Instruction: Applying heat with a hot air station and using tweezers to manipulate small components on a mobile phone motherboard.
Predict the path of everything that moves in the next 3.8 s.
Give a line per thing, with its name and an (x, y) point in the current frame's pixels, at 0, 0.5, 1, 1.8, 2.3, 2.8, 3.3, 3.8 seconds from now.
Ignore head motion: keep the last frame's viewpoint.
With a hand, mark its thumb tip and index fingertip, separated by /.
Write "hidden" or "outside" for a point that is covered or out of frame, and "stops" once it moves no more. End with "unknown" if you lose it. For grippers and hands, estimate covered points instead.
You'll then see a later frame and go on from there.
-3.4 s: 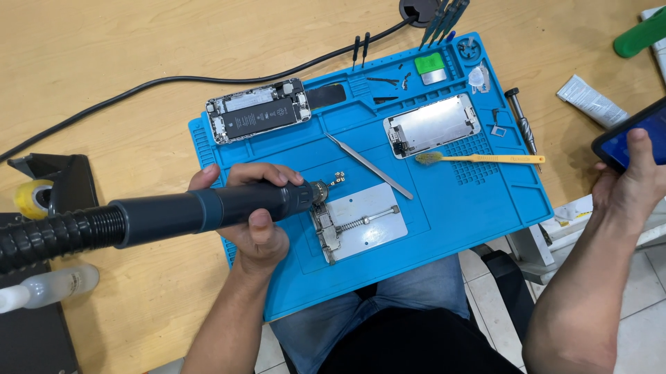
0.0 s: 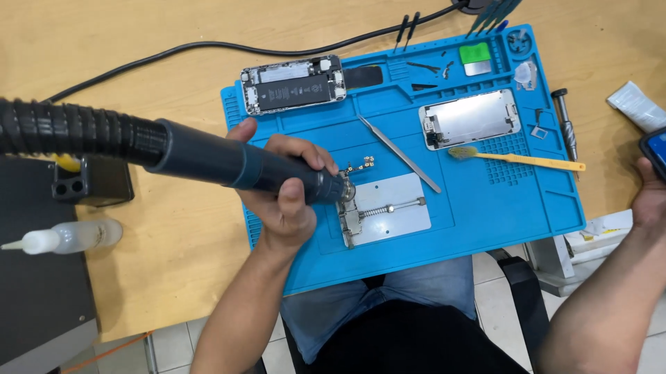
black smartphone with lit screen: (657, 152) hidden hidden outside outside outside outside outside
left hand: (296, 182)/(257, 131) (291, 182)/(253, 132) (288, 169)/(253, 122) (290, 176)/(255, 132) (299, 172)/(266, 131) (302, 170)/(270, 132) (297, 172)/(264, 131) (295, 173)/(260, 132)

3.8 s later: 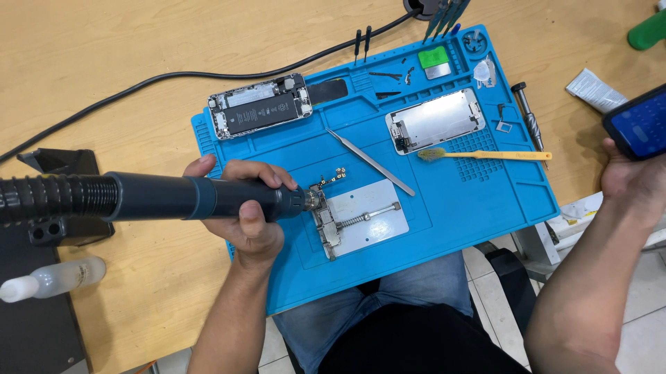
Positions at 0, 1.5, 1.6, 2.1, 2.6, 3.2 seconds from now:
black smartphone with lit screen: (641, 124) (646, 137) (646, 131) (641, 119) (637, 117) (635, 116)
right hand: outside/(663, 112) outside/(658, 123) outside/(661, 124) (656, 130)/(656, 114) (652, 125)/(649, 105) (627, 133)/(652, 113)

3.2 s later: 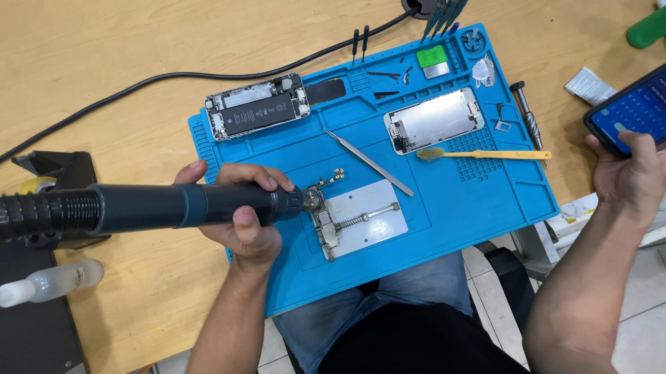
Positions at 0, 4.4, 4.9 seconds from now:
hot air gun handpiece: (194, 205) (214, 187) (217, 188)
left hand: (244, 207)/(207, 172) (254, 194)/(208, 150) (261, 195)/(217, 152)

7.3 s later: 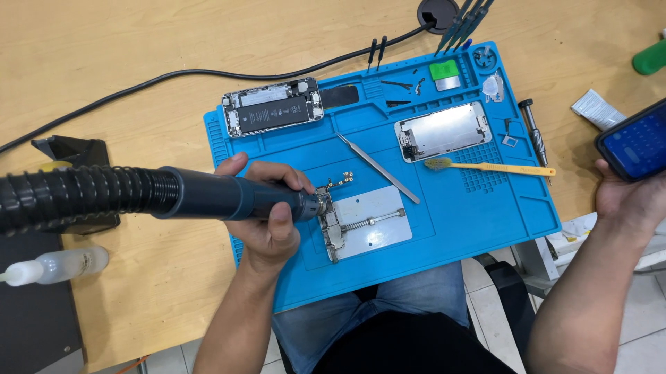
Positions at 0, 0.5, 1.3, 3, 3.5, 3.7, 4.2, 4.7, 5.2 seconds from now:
hot air gun handpiece: (241, 198) (245, 200) (242, 202) (210, 185) (213, 182) (242, 174) (245, 159) (234, 175) (237, 176)
black smartphone with lit screen: (638, 141) (645, 146) outside hidden hidden hidden hidden hidden hidden
metal tweezers: (379, 168) (379, 168) (379, 168) (379, 168) (379, 168) (379, 168) (379, 169) (466, 123) (429, 130)
left hand: (283, 203)/(246, 161) (286, 204)/(248, 160) (285, 207)/(248, 164) (254, 195)/(212, 148) (260, 192)/(214, 142) (283, 189)/(239, 133) (284, 167)/(239, 114) (280, 181)/(240, 138) (288, 182)/(244, 129)
right hand: outside/(653, 128) outside outside unknown

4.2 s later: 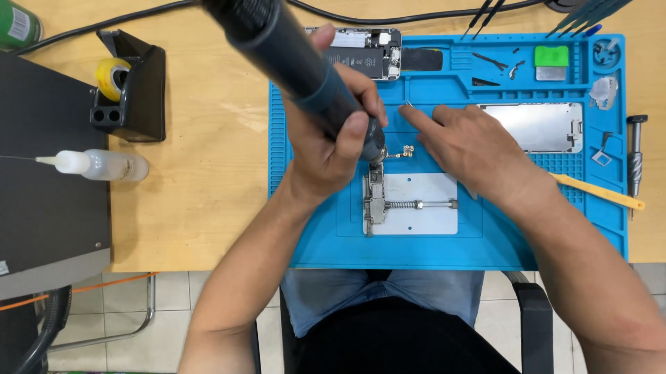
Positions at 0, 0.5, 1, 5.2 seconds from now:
hot air gun handpiece: (321, 91) (303, 108) (305, 110) (299, 113)
metal tweezers: (441, 149) (572, 118) (519, 117) (456, 145)
left hand: (362, 112)/(328, 35) (350, 129)/(319, 66) (355, 133)/(326, 57) (348, 139)/(323, 77)
right hand: (421, 139)/(407, 110) (511, 73)/(505, 64) (453, 102)/(450, 96) unknown

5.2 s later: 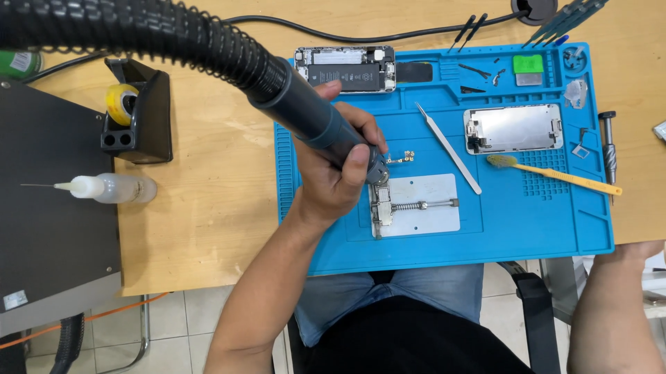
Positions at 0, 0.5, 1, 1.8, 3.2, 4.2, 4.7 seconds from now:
hot air gun handpiece: (318, 125) (315, 125) (310, 119) (311, 122) (335, 142) (357, 151) (346, 122)
white desk drawer: hidden hidden (576, 284) (611, 286) (611, 286) (627, 266) hidden
left hand: (365, 146)/(339, 91) (361, 144)/(334, 88) (354, 139)/(327, 84) (361, 140)/(332, 90) (381, 156)/(349, 104) (401, 166)/(372, 111) (389, 142)/(362, 88)

